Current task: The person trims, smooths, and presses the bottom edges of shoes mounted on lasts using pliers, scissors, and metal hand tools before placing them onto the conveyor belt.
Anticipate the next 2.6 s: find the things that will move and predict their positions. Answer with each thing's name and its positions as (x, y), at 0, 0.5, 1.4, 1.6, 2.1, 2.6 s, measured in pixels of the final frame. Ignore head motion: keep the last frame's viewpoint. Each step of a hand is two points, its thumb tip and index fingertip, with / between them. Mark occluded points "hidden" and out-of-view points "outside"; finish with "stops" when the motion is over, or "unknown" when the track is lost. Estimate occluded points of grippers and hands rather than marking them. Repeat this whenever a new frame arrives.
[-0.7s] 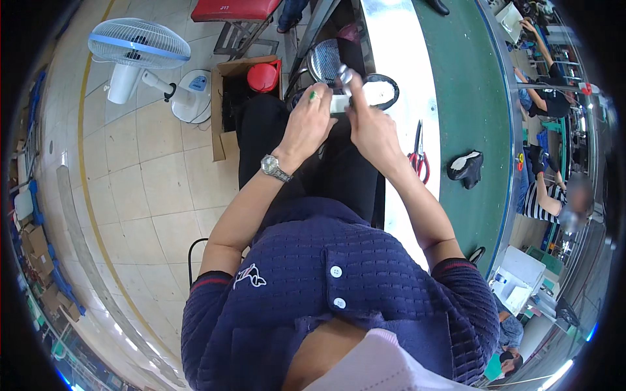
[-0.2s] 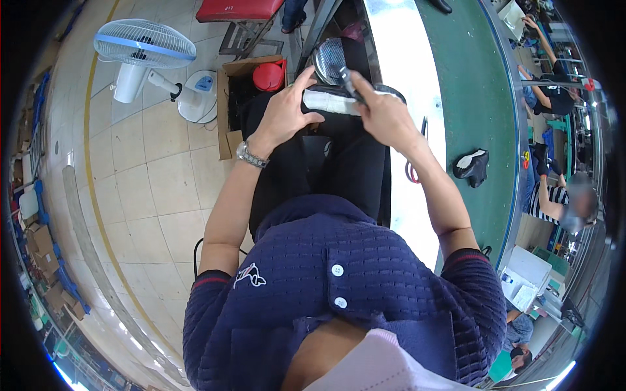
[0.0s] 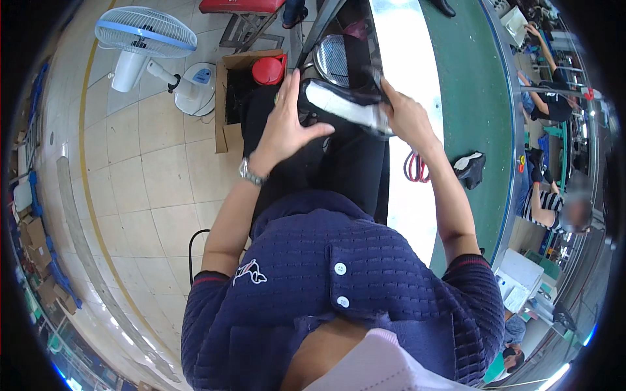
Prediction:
black shoe with white insole on a last: (346, 108) (302, 132) (312, 139) (309, 140) (310, 138) (314, 137)
metal lasting pliers: (381, 90) (324, 129) (309, 85) (319, 92) (305, 115) (300, 128)
left hand: (326, 128)/(297, 71) (283, 127)/(279, 136) (310, 121)/(309, 105) (310, 121)/(306, 103) (309, 137)/(309, 114) (307, 143)/(295, 117)
right hand: (385, 103)/(386, 77) (343, 150)/(329, 121) (335, 116)/(312, 80) (341, 108)/(315, 80) (328, 130)/(305, 98) (332, 142)/(301, 111)

